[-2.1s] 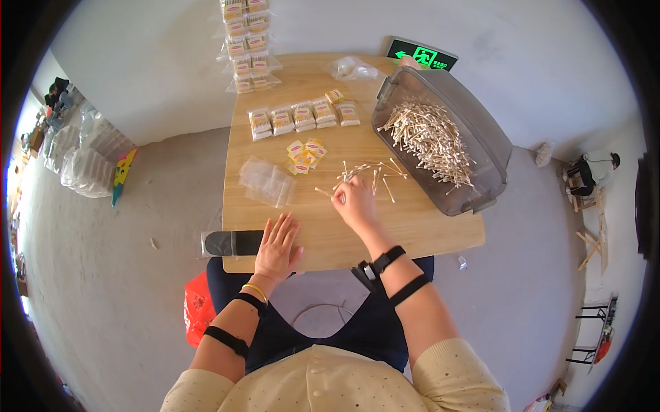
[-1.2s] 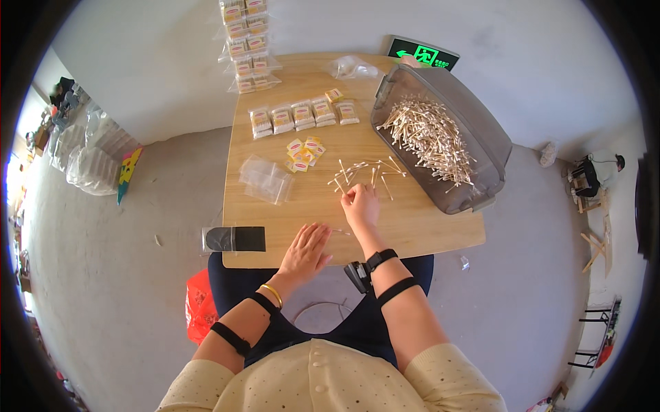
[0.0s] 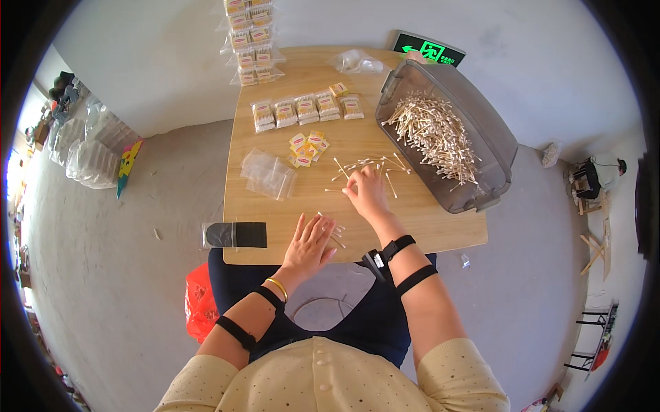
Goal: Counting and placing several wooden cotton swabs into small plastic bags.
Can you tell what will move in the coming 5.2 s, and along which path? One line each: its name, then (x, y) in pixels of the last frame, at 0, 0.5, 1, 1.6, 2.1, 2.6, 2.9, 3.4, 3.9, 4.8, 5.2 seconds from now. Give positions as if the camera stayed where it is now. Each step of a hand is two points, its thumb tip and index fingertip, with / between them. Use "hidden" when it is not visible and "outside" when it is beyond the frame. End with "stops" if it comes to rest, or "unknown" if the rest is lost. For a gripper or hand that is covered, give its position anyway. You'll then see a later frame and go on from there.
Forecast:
wooden cotton swab: (335, 191) (338, 186) (337, 213) (341, 218) hidden hidden hidden hidden hidden hidden hidden
wooden cotton swab: hidden hidden (341, 174) (340, 172) (331, 189) (337, 208) hidden hidden hidden hidden hidden
right hand: (346, 188)/(352, 187) (352, 192)/(356, 188) (339, 213)/(340, 209) (353, 171)/(355, 170) (342, 195)/(344, 193) (355, 167)/(355, 163) (330, 198)/(331, 193) (350, 209)/(356, 205) (351, 206)/(353, 205) (328, 204)/(328, 203) (358, 202)/(361, 196)

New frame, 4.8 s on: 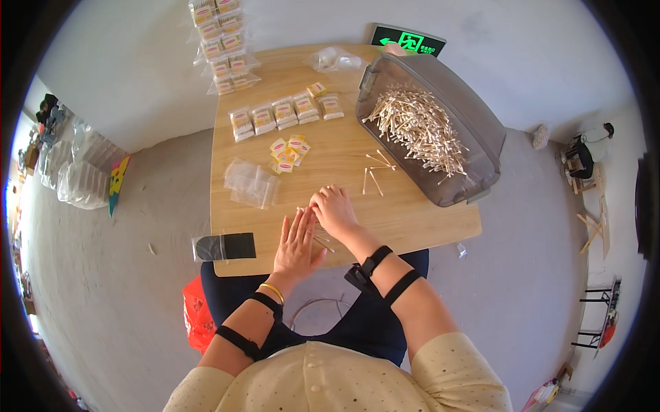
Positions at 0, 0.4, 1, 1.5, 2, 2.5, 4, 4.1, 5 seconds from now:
small bunch of wooden cotton swabs: (322, 237) (322, 237) (322, 237) (322, 237) (315, 233) hidden (317, 230) (318, 231) (301, 230)
right hand: (315, 208)/(315, 207) (345, 203)/(346, 196) (336, 207)/(337, 206) (361, 207)/(358, 205) (309, 238)/(322, 213) (341, 220)/(347, 201) (326, 238)/(335, 213) (325, 241)/(334, 214) (302, 249)/(316, 215)

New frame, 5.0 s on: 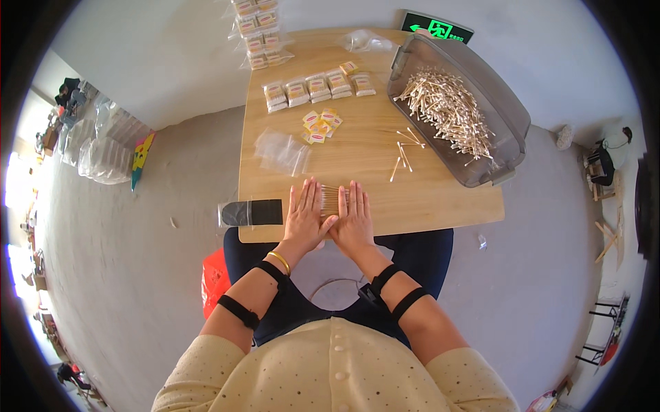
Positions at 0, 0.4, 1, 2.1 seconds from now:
wooden cotton swab: hidden hidden (331, 190) (310, 233)
left hand: (338, 218)/(317, 184) (337, 214)/(324, 181) (338, 229)/(329, 193) (303, 236)/(300, 234)
right hand: (329, 221)/(345, 187) (331, 220)/(345, 187) (340, 191)/(340, 191) (322, 238)/(322, 234)

